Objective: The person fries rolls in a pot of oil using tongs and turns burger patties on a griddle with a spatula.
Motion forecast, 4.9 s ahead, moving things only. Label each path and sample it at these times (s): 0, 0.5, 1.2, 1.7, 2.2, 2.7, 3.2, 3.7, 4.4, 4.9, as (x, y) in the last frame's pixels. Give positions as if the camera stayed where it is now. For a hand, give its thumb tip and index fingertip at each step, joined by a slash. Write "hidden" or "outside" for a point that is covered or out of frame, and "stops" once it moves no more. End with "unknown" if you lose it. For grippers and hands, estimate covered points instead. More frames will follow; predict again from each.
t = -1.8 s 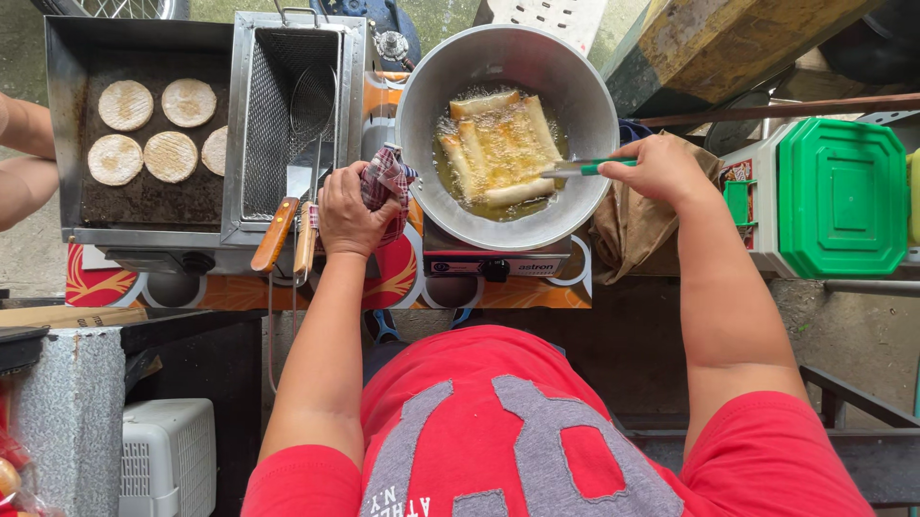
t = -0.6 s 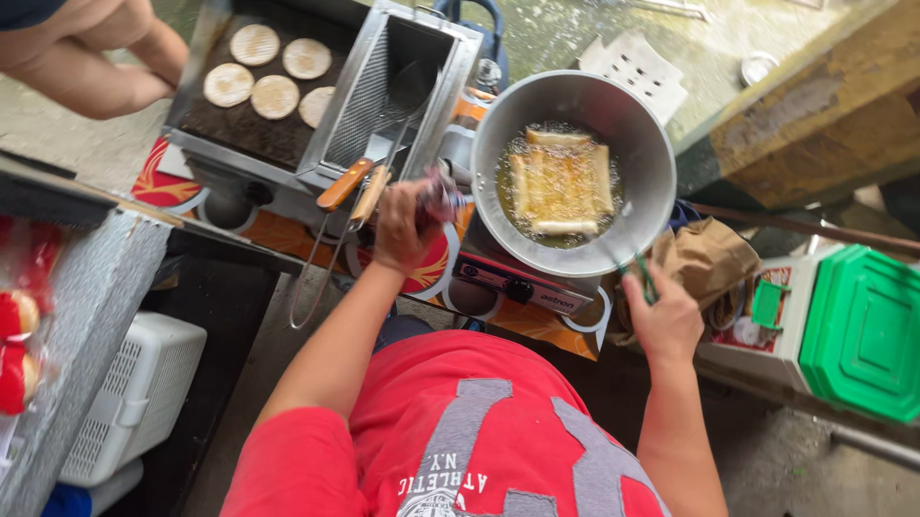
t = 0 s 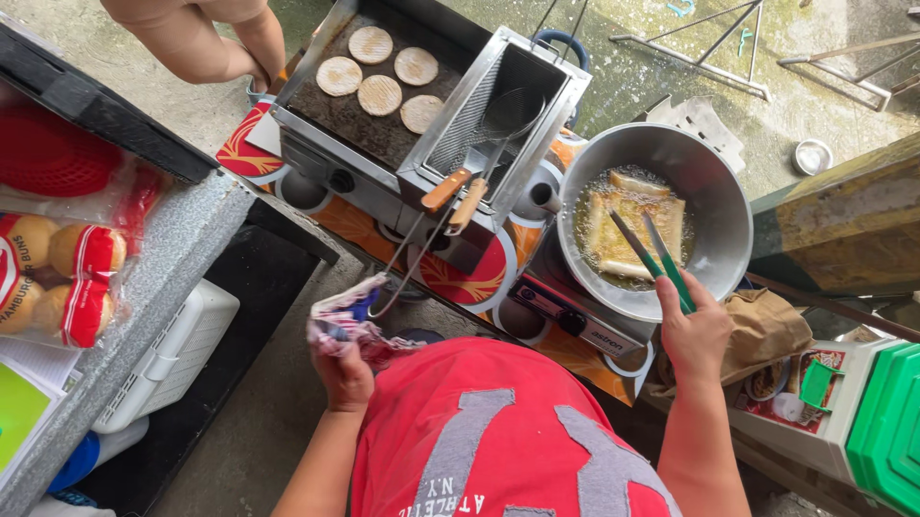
green-handled metal tongs: (661, 261) (504, 143) (447, 132) stops
red plaid cloth: (352, 322) (218, 318) (220, 266) (208, 285) (178, 233) (180, 214) (179, 217) (183, 205) (203, 211) (197, 244)
metal spatula with wooden handle: (460, 177) (460, 177) (477, 178) (501, 200) (380, 104) (337, 129) (338, 117) (404, 112) (473, 123) (466, 126)
left hand: (360, 340)/(352, 319) (190, 323)/(212, 303) (200, 266)/(213, 254) (195, 295)/(201, 272) (155, 240)/(170, 221) (155, 219)/(173, 199) (156, 219)/(175, 200) (160, 207)/(179, 191) (178, 209)/(207, 200) (171, 250)/(182, 229)
right hand: (665, 281)/(679, 271) (498, 152)/(528, 153) (478, 183)/(505, 185) (501, 189)/(531, 188) (405, 200)/(415, 163) (343, 174)/(364, 157) (355, 157)/(367, 153) (414, 174)/(445, 142) (479, 184)/(489, 162) (480, 150)/(486, 153)

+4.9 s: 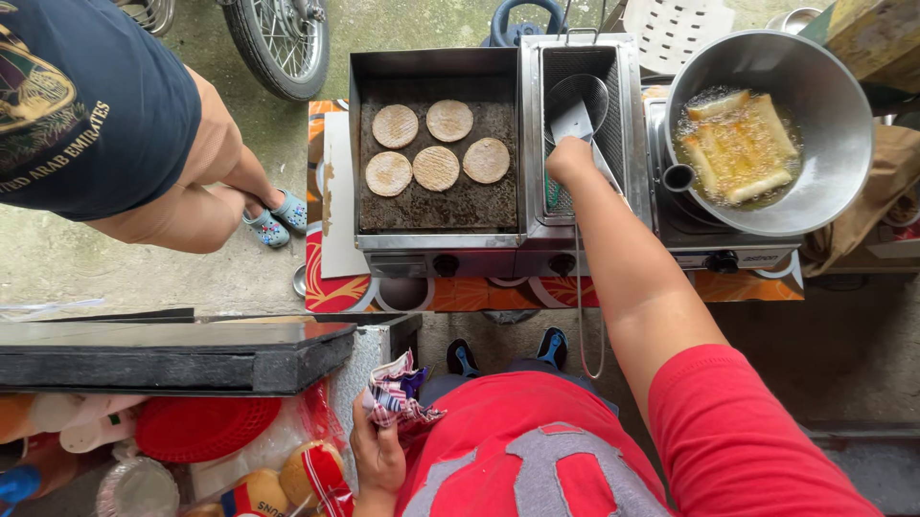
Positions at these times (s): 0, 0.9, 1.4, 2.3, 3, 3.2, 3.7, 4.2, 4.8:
green-handled metal tongs: (552, 184) (535, 185) (627, 174) outside (828, 147) (796, 145) (784, 156) (789, 155) (802, 154)
red plaid cloth: (398, 393) (377, 387) (429, 340) (652, 110) (649, 148) (647, 150) (635, 150) (646, 151) (656, 150)
left hand: (387, 415)/(373, 387) (364, 405)/(362, 379) (404, 364)/(403, 327) (646, 130)/(644, 95) (663, 161)/(637, 124) (660, 161)/(634, 129) (659, 158)/(625, 139) (666, 161)/(633, 137) (675, 162)/(640, 138)
right hand: (553, 149)/(557, 148) (542, 120)/(526, 152) (589, 197)/(588, 191) (858, 297)/(842, 306) (736, 179)/(754, 176) (713, 178)/(733, 178) (719, 179)/(731, 185) (757, 171)/(742, 186) (736, 180)/(752, 185)

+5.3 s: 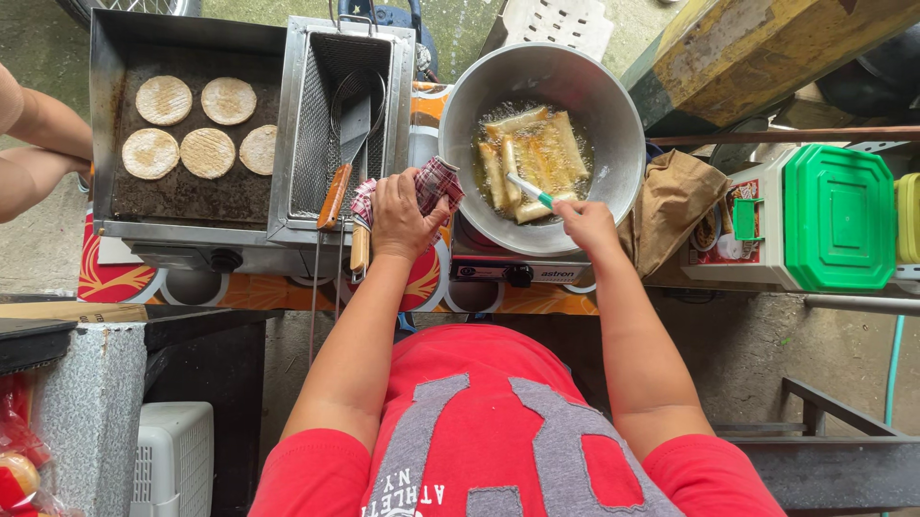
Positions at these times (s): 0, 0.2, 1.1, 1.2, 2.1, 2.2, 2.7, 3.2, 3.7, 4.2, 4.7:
green-handled metal tongs: (538, 195) (541, 204) (537, 199) (551, 195) (551, 185) (559, 188) (541, 193) (559, 190) (553, 189) (564, 184) (570, 181)
right hand: (560, 205)/(564, 213) (555, 205)/(558, 227) (537, 206)/(552, 209) (549, 205)/(561, 208) (568, 191)/(572, 198) (570, 193)/(574, 203) (544, 201)/(558, 203) (558, 200)/(572, 201) (550, 193)/(568, 197) (566, 188)/(577, 199) (572, 188)/(585, 183)

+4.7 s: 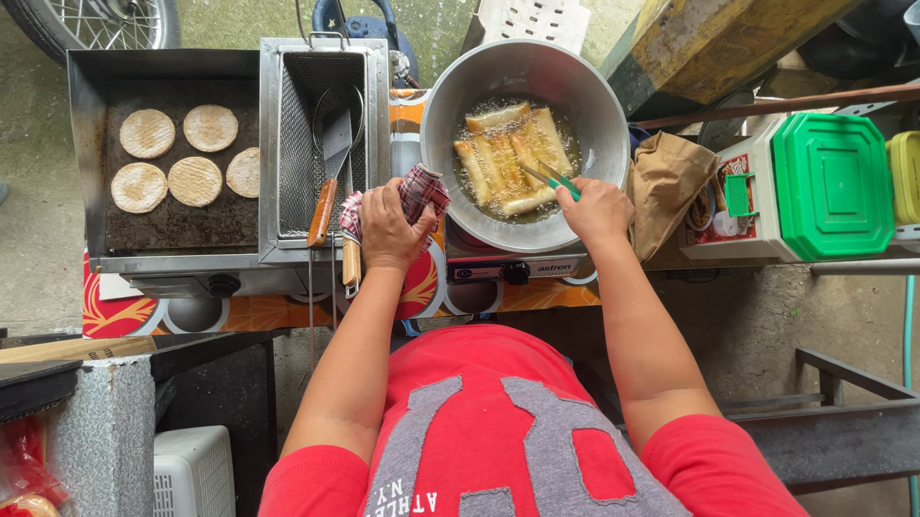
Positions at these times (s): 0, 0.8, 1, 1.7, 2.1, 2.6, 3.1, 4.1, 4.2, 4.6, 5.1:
green-handled metal tongs: (558, 181) (564, 182) (570, 181) (559, 202) (546, 219) (568, 219) (556, 192) (486, 202) (478, 203) (445, 207) (568, 286)
red plaid cloth: (417, 194) (415, 192) (416, 192) (457, 290) (483, 281) (508, 270) (491, 258) (425, 300) (425, 311) (387, 232) (480, 293)
metal spatula with wooden handle: (331, 177) (331, 177) (331, 177) (331, 177) (331, 177) (331, 177) (331, 177) (331, 177) (331, 177) (331, 177) (397, 171)
wire skimmer with wooden handle: (349, 181) (349, 181) (349, 181) (349, 181) (349, 181) (336, 180) (264, 163) outside outside outside outside
left hand: (435, 205)/(400, 181) (432, 203)/(396, 179) (432, 202)/(395, 178) (450, 277)/(431, 254) (435, 303)/(420, 274) (332, 282)/(318, 276) (264, 318)/(270, 298) outside outside outside (351, 245)/(310, 237)
right hand: (560, 188)/(573, 183) (567, 193)/(578, 194) (570, 192)/(585, 185) (573, 207)/(546, 222) (509, 262)/(499, 244) (536, 259)/(522, 243) (526, 239)/(515, 218) (368, 247)/(366, 200) (358, 245)/(357, 199) (413, 222)/(411, 175) (518, 298)/(526, 247)

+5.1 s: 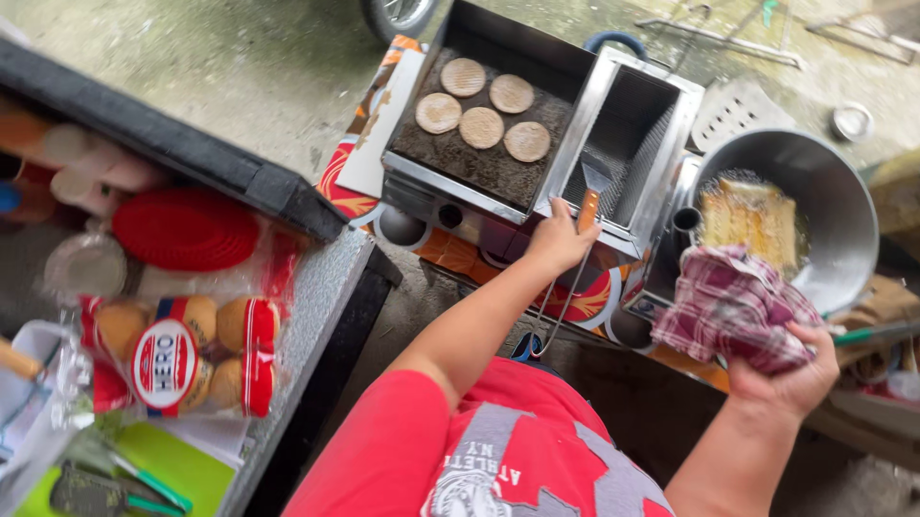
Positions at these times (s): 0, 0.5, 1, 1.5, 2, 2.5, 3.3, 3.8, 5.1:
green-handled metal tongs: (855, 335) (837, 292) (818, 249) (824, 304) (811, 309) (801, 294) (806, 293) (799, 285) (801, 267)
red plaid cloth: (736, 309) (728, 259) (719, 252) (710, 309) (704, 311) (695, 296) (700, 296) (694, 291) (636, 220)
metal spatula with wooden handle: (591, 197) (591, 203) (507, 230) (485, 208) (486, 205) (485, 216) (488, 213) (497, 187) (481, 185)
left hand: (604, 226)/(564, 206) (563, 251)/(559, 239) (481, 303)/(480, 272) (460, 263)/(467, 250) (475, 273)/(474, 256) (462, 271)/(462, 258) (467, 268)/(468, 256) (478, 241)/(480, 228) (636, 243)/(617, 200)
right hand: (797, 324)/(805, 289) (796, 262)/(785, 235) (779, 254)/(776, 216) (769, 315)/(763, 280) (757, 318)/(752, 287) (750, 302)/(748, 274) (755, 302)/(751, 271) (745, 297)/(745, 268) (802, 284)/(803, 289)

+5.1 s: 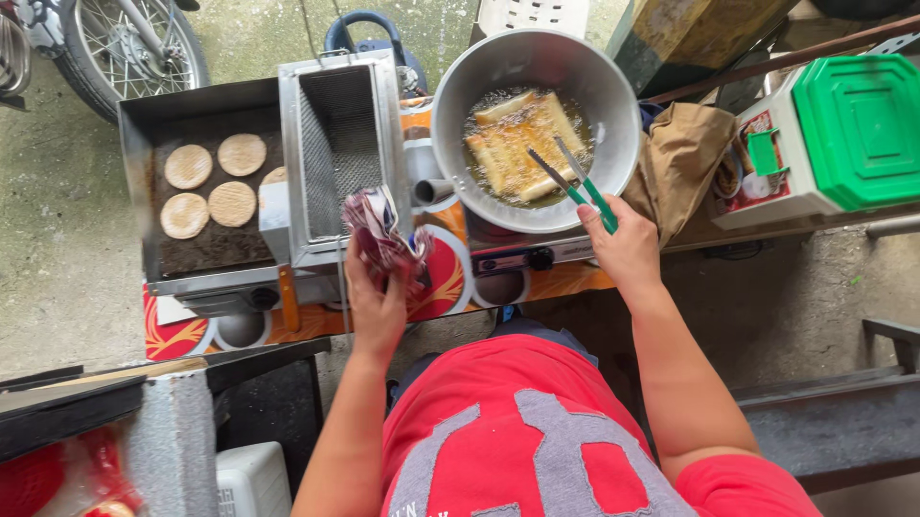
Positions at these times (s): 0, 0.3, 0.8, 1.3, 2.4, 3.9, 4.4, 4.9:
green-handled metal tongs: (578, 187) (563, 178) (544, 181) (549, 175) (543, 172) (554, 172) stops
red plaid cloth: (388, 237) (424, 182) stops
left hand: (400, 261)/(360, 227) (431, 217)/(402, 177) (457, 208)/(414, 169) (447, 200)/(413, 168) (447, 204)/(415, 176) stops
right hand: (581, 207)/(595, 203) (565, 189)/(580, 193) (541, 191)/(561, 197) (563, 175)/(568, 194) (544, 177)/(558, 180) (556, 181)/(577, 189) stops

